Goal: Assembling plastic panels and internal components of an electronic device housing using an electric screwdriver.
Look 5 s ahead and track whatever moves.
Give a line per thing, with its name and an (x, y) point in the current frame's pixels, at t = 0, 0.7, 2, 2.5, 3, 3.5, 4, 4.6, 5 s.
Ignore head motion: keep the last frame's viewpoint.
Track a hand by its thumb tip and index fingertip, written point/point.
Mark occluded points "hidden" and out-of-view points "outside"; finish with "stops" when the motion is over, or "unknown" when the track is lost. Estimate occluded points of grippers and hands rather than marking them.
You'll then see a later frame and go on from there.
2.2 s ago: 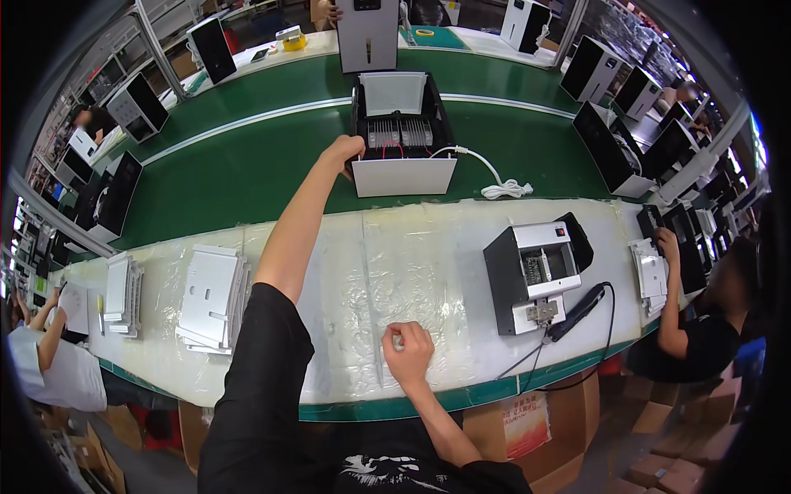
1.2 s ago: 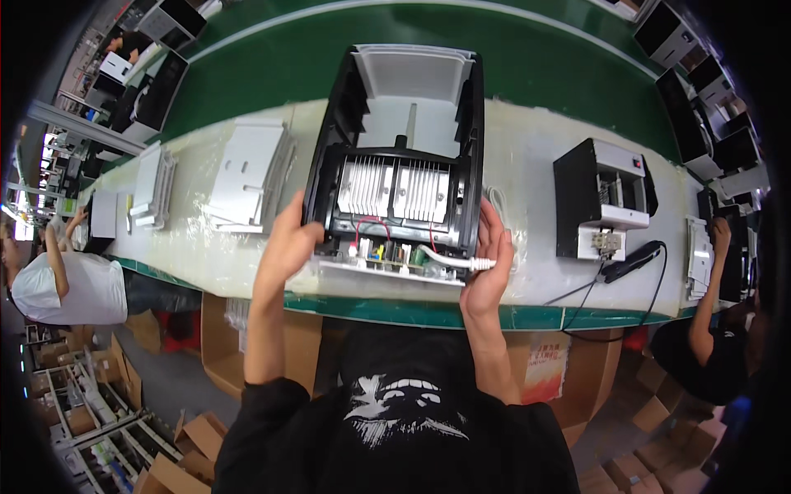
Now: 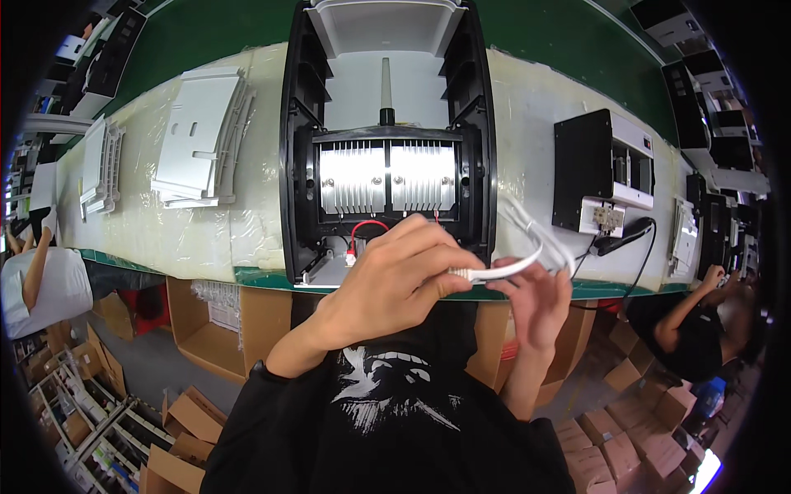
black and white device housing: (387, 148) (387, 148) (387, 148) (387, 148) (382, 141) (415, 172) (433, 176) (425, 174) (425, 174)
white plastic divider panel: (195, 136) (195, 136) (195, 136) (195, 136) (195, 136) (195, 136) (201, 123) (185, 105) (436, 185)
bundled white power cord: (534, 237) (658, 129) (487, 277) (480, 264) (491, 293) (461, 327) (498, 306) stops
left hand: (464, 283)/(473, 266) (490, 241)/(491, 230) (445, 271)/(460, 257) (426, 263)/(442, 245) (314, 208)/(284, 141) (339, 255)/(314, 173) (222, 146)/(163, 126) (211, 134)/(162, 113) (373, 270)/(410, 194)
right hand: (564, 276)/(514, 254) (647, 226)/(635, 112) (480, 271)/(507, 289) (502, 269)/(479, 271) (531, 253)/(514, 247) (489, 278)/(509, 222) (526, 273)/(530, 231) (560, 240)/(554, 211) (492, 209)/(505, 126)

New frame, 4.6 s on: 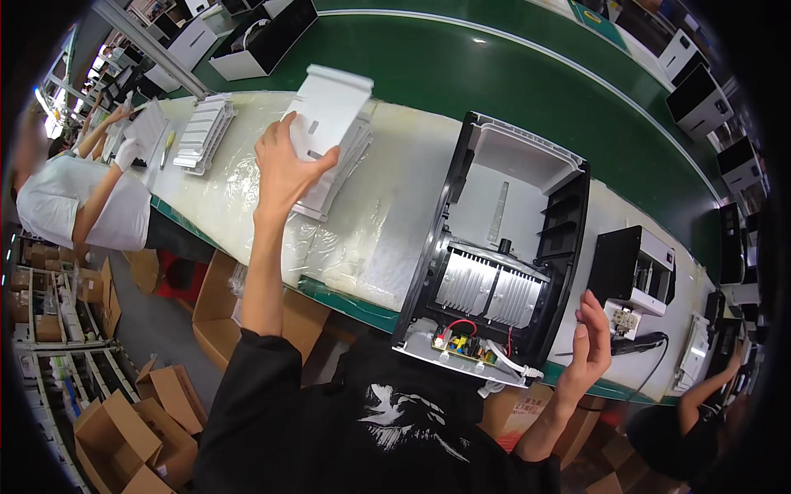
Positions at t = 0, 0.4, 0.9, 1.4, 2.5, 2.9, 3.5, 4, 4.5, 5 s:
black and white device housing: (497, 253) (497, 253) (496, 262) (501, 261) (496, 262) (498, 258) (500, 254) (497, 256) (483, 255) (480, 254)
white plastic divider panel: (324, 121) (511, 260) (545, 185) (507, 200) (492, 223) (501, 234) (505, 236) (511, 239) (501, 235) (497, 234)
black electric screwdriver: (638, 343) (638, 343) (638, 343) (638, 343) (638, 343) (638, 343) (638, 343) (642, 346) (700, 412) (703, 361)
left hand: (340, 156)/(300, 116) (456, 304)/(492, 261) (444, 243)/(450, 190) (440, 240)/(445, 188) (439, 241)/(453, 186) (439, 243)/(453, 190) (437, 246)/(453, 194) (437, 243)/(449, 194) (426, 248)/(436, 188) (424, 247)/(430, 187)
right hand: (583, 327)/(584, 304) (544, 286)/(566, 231) (588, 207)/(593, 152) (560, 226)/(532, 180) (528, 238)/(492, 202) (539, 252)/(529, 232) (665, 341)/(675, 349) (639, 337)/(637, 346) unknown

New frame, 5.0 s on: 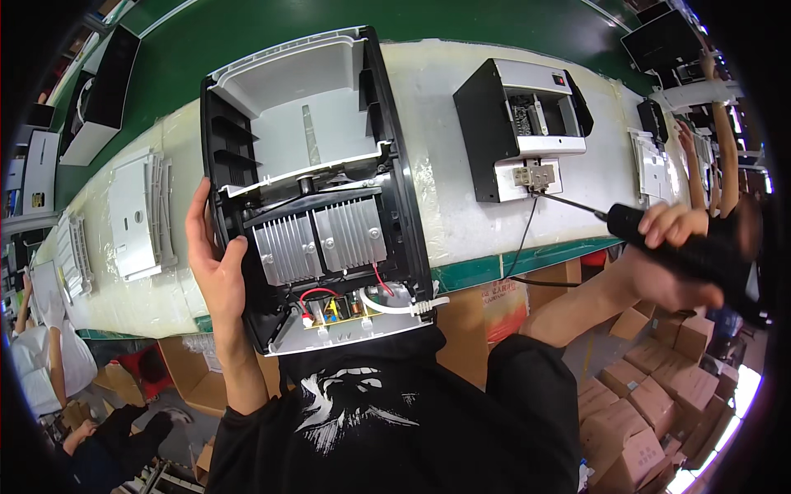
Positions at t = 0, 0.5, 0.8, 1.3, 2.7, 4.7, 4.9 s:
black and white device housing: (316, 200) (312, 208) (296, 211) (309, 215) (312, 214) (305, 221) (296, 222)
white plastic divider panel: (307, 174) (303, 176) (289, 179) (301, 176) (304, 175) (297, 181) (284, 182)
black electric screwdriver: (686, 253) (556, 182) (545, 402) (595, 433) (537, 409) hidden (482, 489)
left hand: (238, 243)/(208, 184) (263, 228)/(228, 173) (249, 232)/(216, 180) (253, 231)/(226, 175) (249, 242)/(222, 180) (278, 226)/(233, 166) (269, 226)/(225, 171)
right hand: (717, 316)/(729, 209) (677, 89)/(647, 85) (759, 295)/(720, 240) outside (512, 480)/(481, 403) unknown

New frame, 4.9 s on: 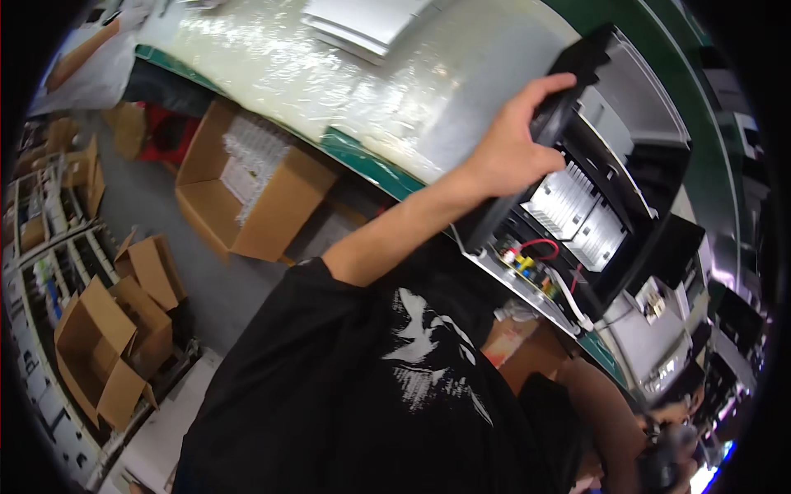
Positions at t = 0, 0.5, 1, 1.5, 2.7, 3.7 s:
black electric screwdriver: (661, 457) (556, 400) (544, 383) (543, 384) (554, 367) (641, 478)
left hand: (560, 159)/(569, 84) (551, 159)/(564, 85) (554, 161)/(570, 86) (557, 161)/(574, 88) (553, 161)/(572, 91) (540, 158)/(564, 82)

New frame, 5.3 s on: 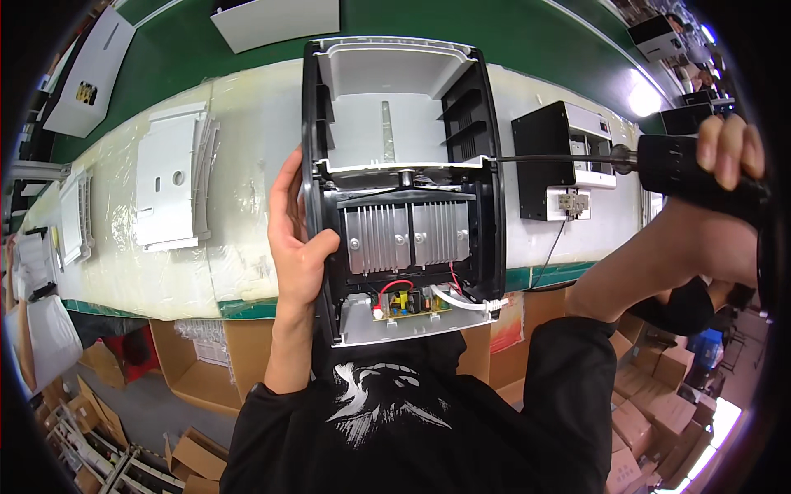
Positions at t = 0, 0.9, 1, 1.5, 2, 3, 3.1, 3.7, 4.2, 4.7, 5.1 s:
black electric screwdriver: (704, 173) (613, 138) (606, 135) (601, 145) (602, 137) (681, 301) (680, 301) (665, 173) (694, 107) outside outside
left hand: (330, 234)/(302, 151) (330, 239)/(300, 156) (331, 237)/(301, 154) (329, 239)/(298, 158) (329, 238)/(297, 155) (319, 237)/(292, 151) (319, 237)/(291, 151) (325, 233)/(299, 151) (340, 211)/(314, 135) (349, 214)/(324, 137) (340, 218)/(318, 140)

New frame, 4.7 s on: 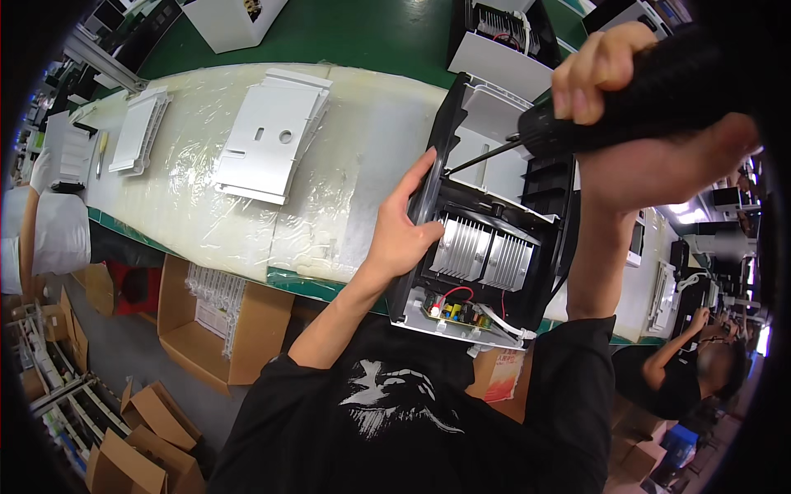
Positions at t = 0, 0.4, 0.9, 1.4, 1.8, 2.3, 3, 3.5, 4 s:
black and white device housing: (489, 220) (483, 226) (476, 233) (473, 239) (490, 186) (492, 192) (494, 221) (439, 233) (472, 253)
white plastic divider panel: (497, 198) (481, 191) (498, 200) (513, 209) (525, 215) (531, 219) (502, 198) (468, 221) (480, 259)
black electric screwdriver: (630, 99) (572, 70) (493, 19) (504, 33) (491, 31) (486, 36) (664, 159) (688, 353) (664, 403)
bundled white power cord: (513, 331) (513, 331) (513, 331) (513, 331) (513, 331) (513, 331) (513, 331) (419, 360) (329, 247)
left hand: (434, 225)/(433, 155) (427, 225)/(428, 155) (414, 231)/(416, 177) (409, 233)/(413, 190) (417, 232)/(419, 197) (419, 233)/(418, 197) (432, 233)/(420, 172) (384, 182)/(434, 147) (515, 182)/(530, 189)

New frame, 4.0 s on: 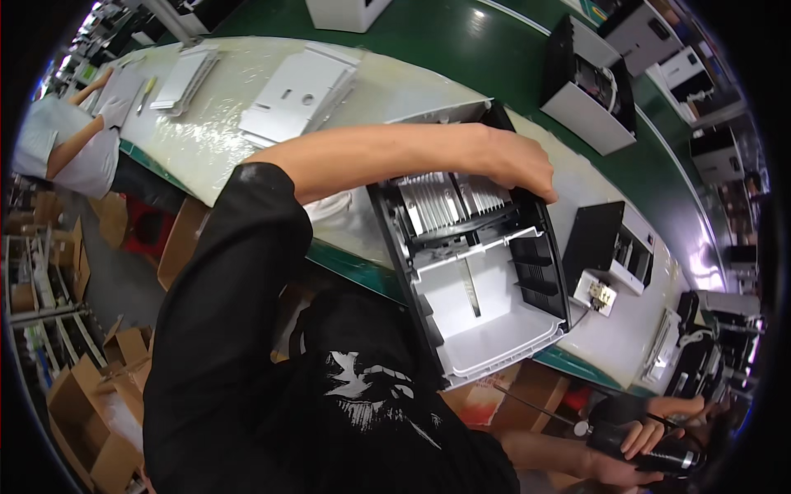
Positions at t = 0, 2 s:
black and white device housing: (467, 245) (489, 223)
white plastic divider panel: (475, 252) (496, 211)
bundled white power cord: (328, 206) (407, 126)
left hand: (522, 181)/(536, 190) (420, 231)/(431, 148)

